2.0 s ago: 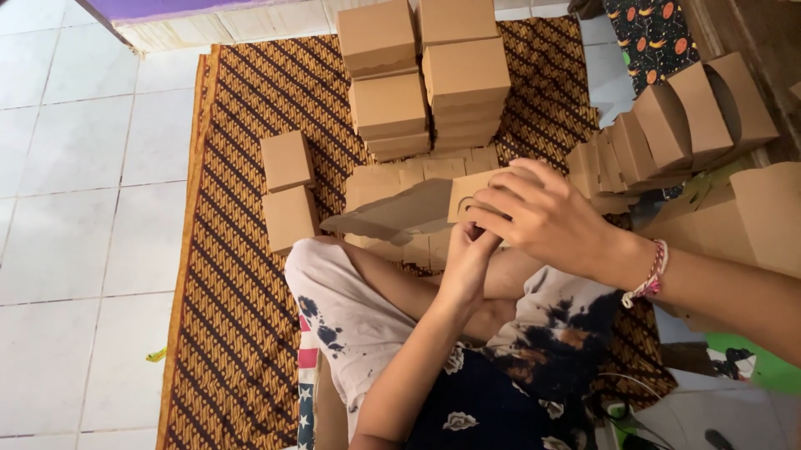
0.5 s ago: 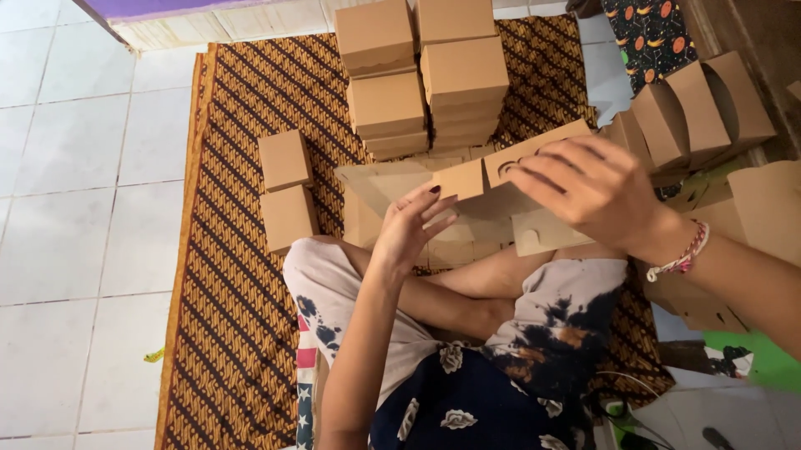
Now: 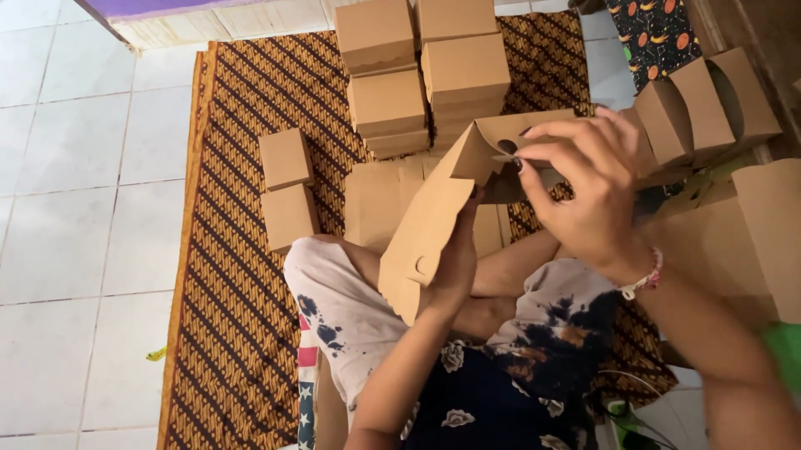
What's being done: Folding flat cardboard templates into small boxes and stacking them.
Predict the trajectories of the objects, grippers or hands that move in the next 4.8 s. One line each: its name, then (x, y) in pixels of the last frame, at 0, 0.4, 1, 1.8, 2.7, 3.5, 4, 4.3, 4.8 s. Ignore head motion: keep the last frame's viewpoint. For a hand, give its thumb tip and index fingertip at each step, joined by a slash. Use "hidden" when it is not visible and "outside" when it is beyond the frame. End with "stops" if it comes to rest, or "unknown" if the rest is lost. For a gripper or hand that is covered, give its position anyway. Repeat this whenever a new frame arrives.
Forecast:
brown cardboard box template with scalloped lid: (457, 194) (459, 218) (458, 218) (448, 211) (441, 207) (434, 202) (430, 196) (431, 181) (418, 177)
left hand: (470, 204)/(476, 188) (489, 197)/(465, 179) (484, 185)/(468, 174) (484, 192)/(476, 182) (455, 198)/(459, 181) (446, 199)/(451, 186) (415, 178)/(409, 168) (364, 191)/(389, 174) (374, 219)/(383, 205)
right hand: (522, 162)/(520, 157) (502, 175)/(505, 177) (504, 176)/(505, 177) (486, 175)/(489, 177) (467, 178)/(472, 180) (457, 184)/(461, 190) (486, 183)/(470, 179) (566, 142)/(562, 124) (532, 126)/(546, 83)

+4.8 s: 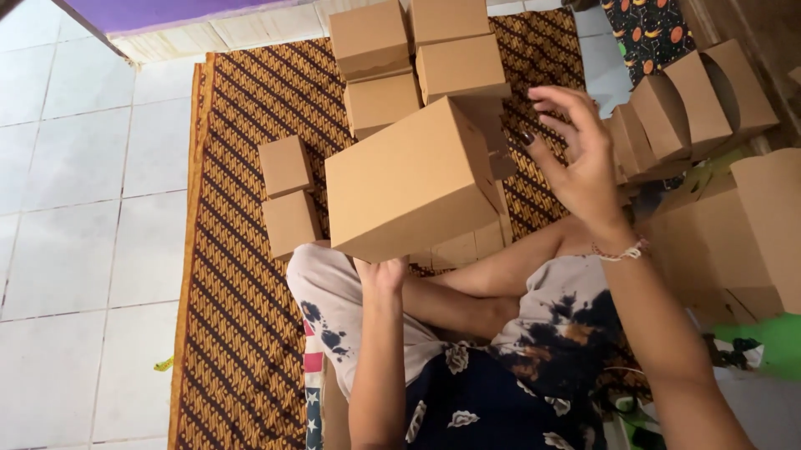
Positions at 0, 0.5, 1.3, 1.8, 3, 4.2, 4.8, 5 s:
brown cardboard box template with scalloped lid: (413, 181) (419, 183) (428, 183) (424, 183) (417, 186) (429, 186) (428, 179) (431, 179)
left hand: (371, 225)/(379, 211) (385, 229)/(394, 210) (426, 199)/(428, 183) (414, 192)/(420, 182) (432, 194)/(440, 192) (454, 203)/(431, 201) (441, 191)/(410, 184) (440, 190)/(405, 181)
right hand: (521, 130)/(533, 86) (495, 121)/(492, 111) (476, 143)/(475, 125) (474, 152)/(457, 137) (451, 186)/(449, 173) (453, 161)/(451, 166) (463, 166)/(464, 172) (463, 166)/(464, 172)

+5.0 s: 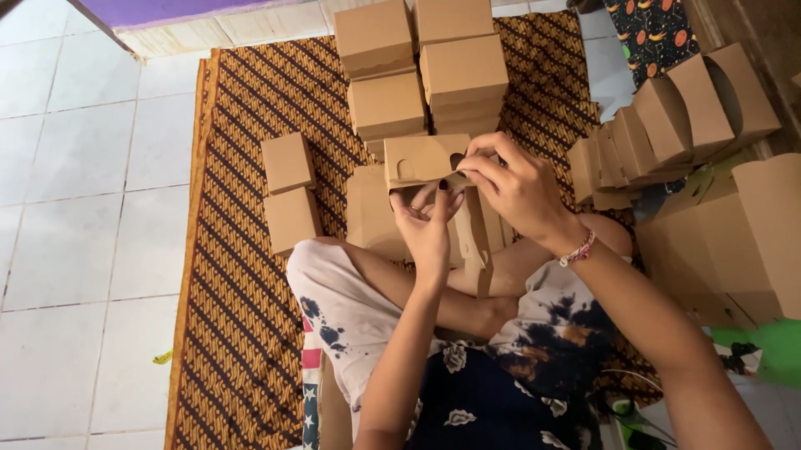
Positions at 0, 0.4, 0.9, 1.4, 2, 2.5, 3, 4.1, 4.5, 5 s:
brown cardboard box template with scalloped lid: (434, 175) (434, 175) (434, 175) (431, 175) (431, 177) (433, 177) (431, 180) (406, 187) (408, 187) (418, 197)
left hand: (444, 186)/(409, 177) (443, 187)/(407, 176) (443, 185)/(408, 176) (441, 183)/(404, 174) (442, 189)/(392, 176) (442, 193)/(395, 178) (431, 199)/(415, 189) (395, 193)/(426, 186) (394, 192)/(423, 182) (394, 188)/(407, 179)
right hand: (468, 162)/(468, 168) (468, 164)/(469, 169) (467, 163)/(468, 168) (465, 165)/(464, 168) (466, 172)/(462, 176) (471, 173)/(466, 179) (471, 173)/(468, 182) (479, 212)/(479, 188) (477, 226)/(488, 210) (483, 202)/(499, 200)

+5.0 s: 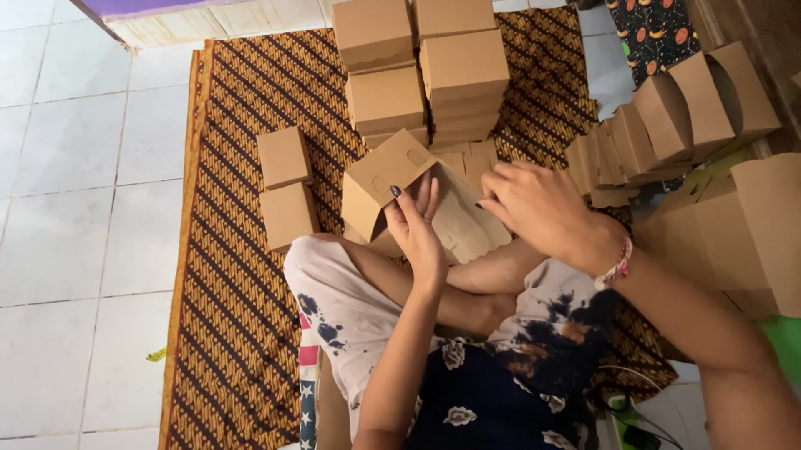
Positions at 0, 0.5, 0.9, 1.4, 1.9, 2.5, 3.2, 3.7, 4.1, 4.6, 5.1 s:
brown cardboard box template with scalloped lid: (419, 194) (434, 203) (448, 198) (446, 212) (443, 232) (441, 233) (440, 230) (438, 230) (443, 229) (459, 213) (464, 214)
left hand: (396, 185)/(409, 176) (428, 185)/(405, 189) (481, 202)/(463, 194) (494, 209)/(499, 209) (483, 193)/(490, 189) (480, 191)/(481, 193) (478, 193)/(482, 188) (482, 202)/(473, 189) (481, 208)/(471, 197) (450, 204)/(451, 199) (462, 204)/(459, 187)
right hand: (485, 199)/(501, 198) (475, 168)/(503, 176) (474, 178)/(482, 170) (480, 170)/(495, 174) (488, 177)/(488, 172) (480, 174)/(482, 170) (483, 172)/(483, 168) (479, 171)/(476, 173) (470, 176)/(473, 182) (465, 171)/(470, 189) (471, 170)/(470, 195)

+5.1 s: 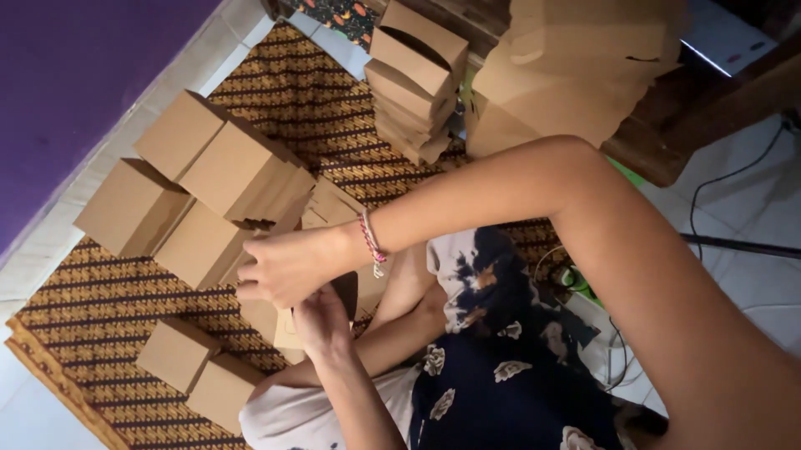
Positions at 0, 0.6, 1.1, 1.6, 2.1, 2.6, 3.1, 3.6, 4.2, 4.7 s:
brown cardboard box template with scalloped lid: (307, 294) (310, 288) (295, 321) (302, 333) (279, 343) (271, 337) (295, 306) (299, 311) (313, 307) (311, 318)
left hand: (307, 279)/(292, 270) (310, 282)/(293, 273) (305, 288)/(301, 282) (315, 295)/(309, 288) (294, 301)/(291, 297) (298, 306)/(282, 301) (258, 349)/(255, 339) (240, 362)/(232, 354) (242, 337)/(270, 304) (274, 311)/(294, 302)
right hand: (266, 270)/(288, 285) (272, 271)/(290, 274) (278, 283)/(288, 280) (289, 281)/(291, 279) (302, 294)/(309, 294) (351, 247)/(333, 242) (327, 234)/(297, 203) (322, 235)/(311, 232) (301, 268)/(298, 269) (296, 287)/(300, 287)

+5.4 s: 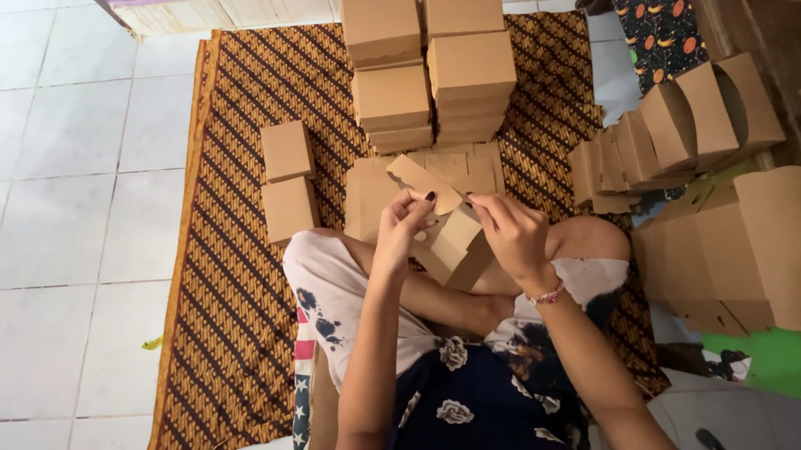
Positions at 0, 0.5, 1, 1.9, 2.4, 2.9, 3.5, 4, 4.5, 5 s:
brown cardboard box template with scalloped lid: (447, 225) (450, 219) (440, 205) (437, 206) (434, 206) (438, 204) (440, 224) (481, 180) (459, 177) (463, 185)
left hand: (432, 199)/(431, 207) (446, 193)/(441, 195) (459, 205)/(453, 189) (466, 212)/(458, 197) (465, 209)/(452, 193) (470, 213)/(456, 187) (489, 212)/(486, 184) (323, 228)/(322, 196) (370, 236)/(395, 219) (385, 239)/(402, 230)
right hand: (475, 196)/(473, 200) (491, 188)/(489, 188) (486, 191)/(492, 191) (484, 192)/(489, 193) (486, 192)/(487, 190) (476, 199)/(475, 192) (497, 191)/(507, 167) (553, 175)/(553, 175) (547, 189)/(561, 137) (549, 204)/(560, 164)

